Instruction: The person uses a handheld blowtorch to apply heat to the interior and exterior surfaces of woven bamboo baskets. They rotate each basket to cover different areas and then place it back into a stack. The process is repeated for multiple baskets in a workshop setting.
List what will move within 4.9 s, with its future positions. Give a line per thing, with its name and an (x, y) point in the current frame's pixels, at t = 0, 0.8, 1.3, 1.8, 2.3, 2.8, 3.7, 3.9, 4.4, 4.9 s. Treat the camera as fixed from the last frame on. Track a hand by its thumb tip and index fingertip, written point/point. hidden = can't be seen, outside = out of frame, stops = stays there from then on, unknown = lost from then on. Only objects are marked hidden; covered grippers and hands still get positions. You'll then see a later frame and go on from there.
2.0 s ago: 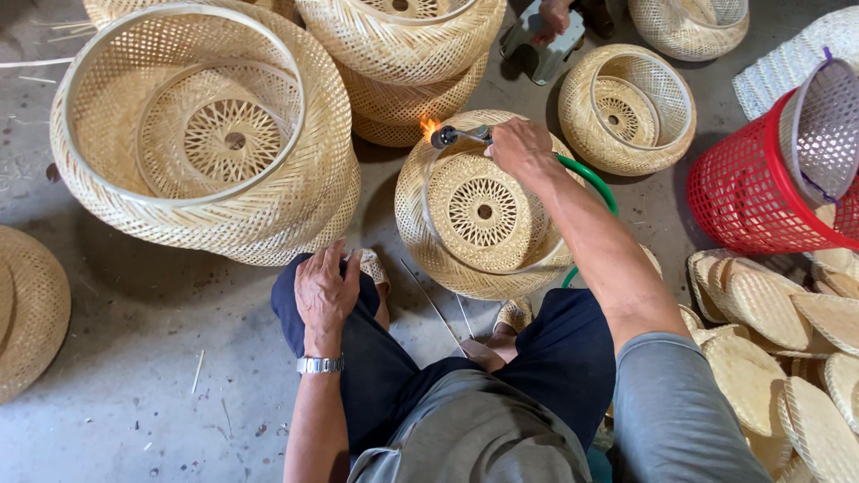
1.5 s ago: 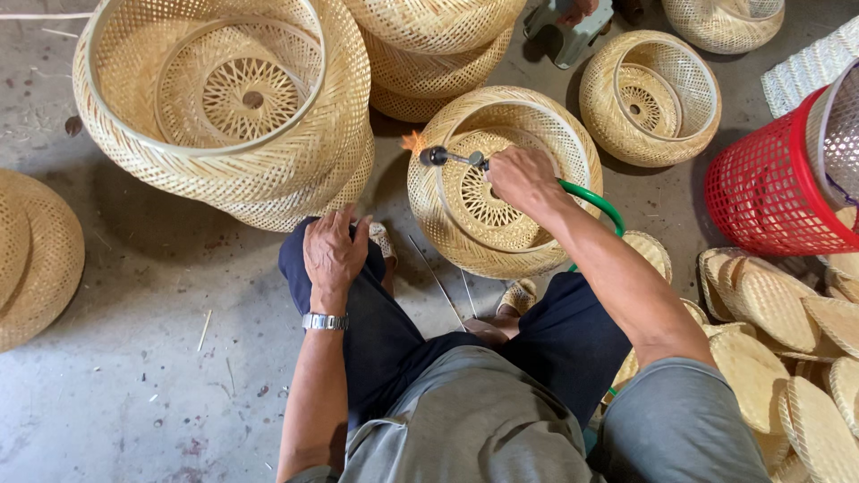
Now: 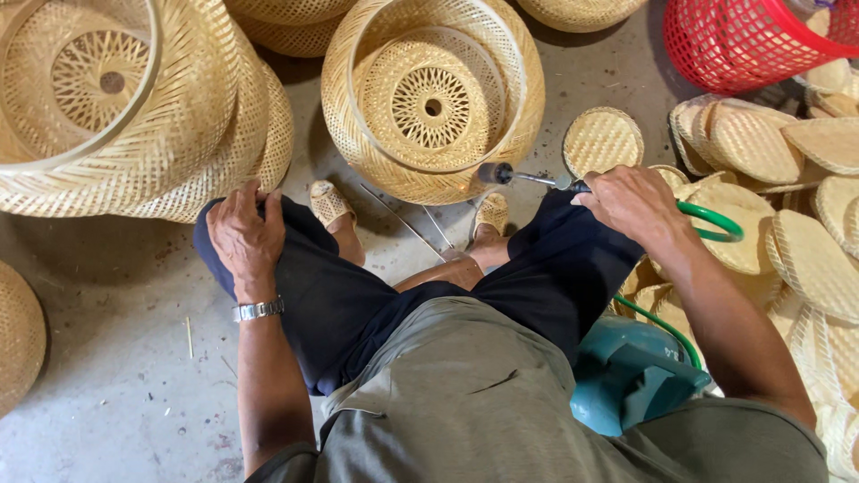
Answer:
handheld blowtorch with green hose: (548, 181) (602, 104) (614, 59) (596, 9) outside (467, 88) (499, 114) (477, 82) (507, 57) (437, 121)
left hand: (275, 193)/(258, 184) (275, 185)/(260, 174) (287, 179)/(270, 166) (295, 174)/(279, 163) (301, 174)/(282, 165) (304, 172)/(285, 163) stops
right hand: (578, 204)/(598, 193) (625, 136)/(633, 150) (624, 79)/(637, 107) (609, 33)/(621, 54) (512, 20)/(524, 28) (496, 95)/(507, 96) (522, 118)/(531, 118) (504, 97)/(510, 103) (524, 63)/(529, 70) (464, 122)/(481, 123)

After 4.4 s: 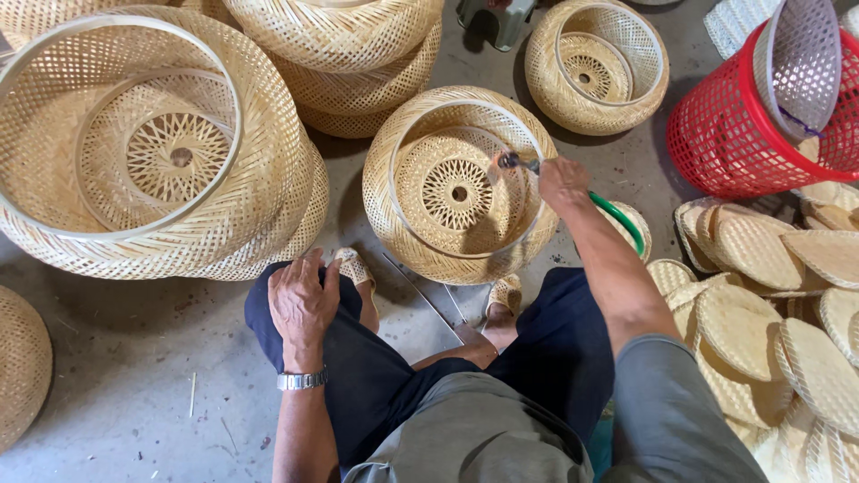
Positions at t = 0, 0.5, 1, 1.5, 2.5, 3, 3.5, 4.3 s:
handheld blowtorch with green hose: (528, 165) (459, 214) (515, 158) (476, 231) (460, 216) (516, 190) (520, 195) (515, 104)
left hand: (336, 261)/(319, 251) (337, 261)/(319, 249) (339, 262)/(321, 249) (336, 258)/(318, 247) (337, 259)/(321, 249) (334, 262)/(316, 252) (336, 261)/(321, 248) (442, 282)/(436, 255)
right hand: (544, 172)/(547, 177) (485, 218)/(501, 220) (547, 166)/(547, 172) (502, 238)/(516, 236) (482, 231)/(502, 229) (534, 206)/(542, 207) (551, 213)/(561, 219) (535, 125)/(552, 123)

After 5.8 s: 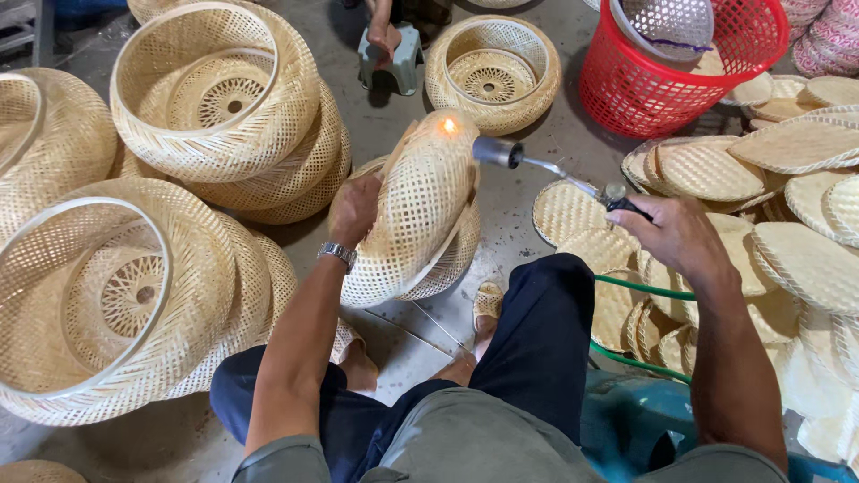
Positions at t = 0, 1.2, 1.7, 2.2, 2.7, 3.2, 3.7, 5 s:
handheld blowtorch with green hose: (570, 178) (463, 98) (529, 196) (526, 228) (502, 252) (494, 207) (495, 168) (584, 118)
round woven bamboo basket: (413, 208) (345, 164) (321, 132) (271, 84) (219, 66) (118, 78) (106, 117) (293, 241)
left hand: (382, 184)/(376, 189) (326, 183)/(355, 197) (267, 148)/(299, 165) (175, 82)/(205, 80) outside outside outside (215, 194)/(235, 213)
right hand: (613, 217)/(622, 215) (524, 148)/(580, 116) (585, 248)/(609, 208) (583, 279)/(591, 267) (547, 290)/(552, 283) (535, 234)/(536, 247) (529, 183)/(527, 200) (643, 138)/(639, 153)

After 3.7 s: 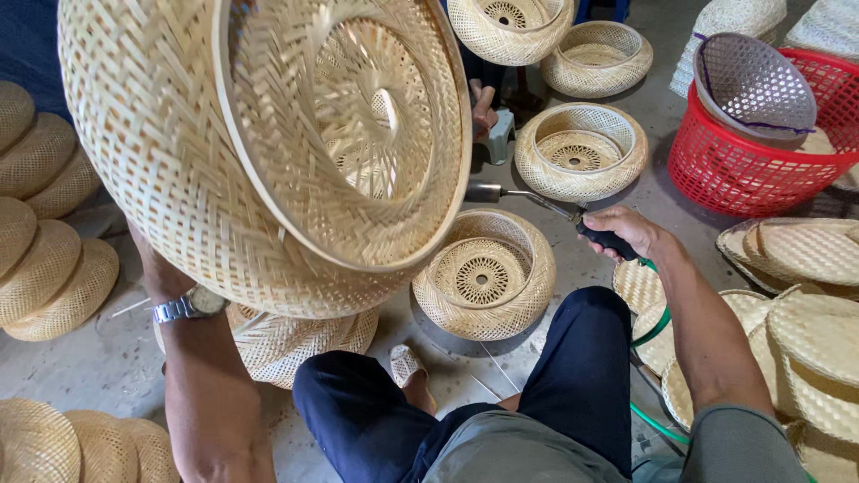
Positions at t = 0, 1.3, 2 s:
handheld blowtorch with green hose: (553, 205) (637, 160) (599, 149)
round woven bamboo basket: (268, 141) (375, 245) (355, 238)
left hand: (159, 167)/(185, 150) (328, 194)/(338, 212) (268, 216)/(279, 224)
right hand: (585, 220)/(583, 237) (695, 178)/(693, 192) (645, 164)/(657, 184)

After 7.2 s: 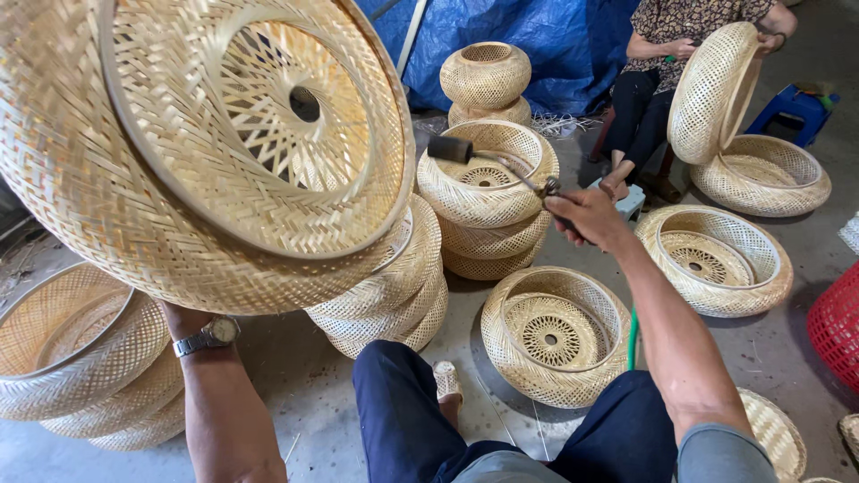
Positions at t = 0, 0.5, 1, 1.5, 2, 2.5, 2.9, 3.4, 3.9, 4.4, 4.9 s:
handheld blowtorch with green hose: (517, 174) (521, 131) (503, 165) (499, 192) (512, 96) (514, 107) (456, 61) (472, 148) (511, 216) (494, 264) (496, 251)
round woven bamboo basket: hidden hidden (293, 154) (289, 155) (318, 158) (333, 162) (325, 157) (304, 156) (293, 139) (282, 129) (267, 123)
right hand: (549, 201)/(553, 219) (550, 161)/(560, 183) (538, 198)/(548, 212) (541, 225)/(547, 234) (547, 136)/(559, 149) (564, 143)/(579, 144) (514, 95)/(563, 89) (523, 178)/(551, 168) (549, 250)/(556, 238) (528, 291)/(533, 297) (523, 275)/(519, 288)

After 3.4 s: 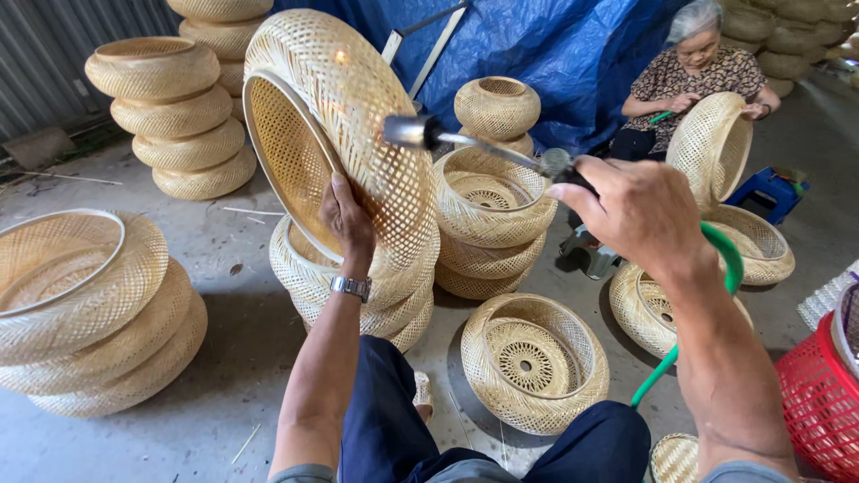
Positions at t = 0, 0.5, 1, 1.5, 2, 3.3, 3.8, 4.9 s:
handheld blowtorch with green hose: (510, 156) (529, 229) (498, 277) (500, 267) (522, 264) (498, 257) (506, 252) (560, 154)
round woven bamboo basket: (341, 140) (334, 121) (321, 112) (314, 101) (333, 95) (271, 87) (275, 136) (323, 220)
left hand: (333, 179)/(356, 193) (292, 128)/(314, 142) (213, 61)/(233, 50) (174, 37)/(202, 24) (220, 47)/(243, 27) (151, 80)/(174, 64) (164, 131)/(199, 130) (253, 162)/(268, 180)
right hand: (554, 190)/(580, 187) (560, 266)/(567, 257) (527, 308)/(530, 314) (523, 293)/(515, 306) (544, 299)/(532, 310) (514, 281)/(507, 296) (529, 267)/(522, 286) (599, 185)/(598, 201)

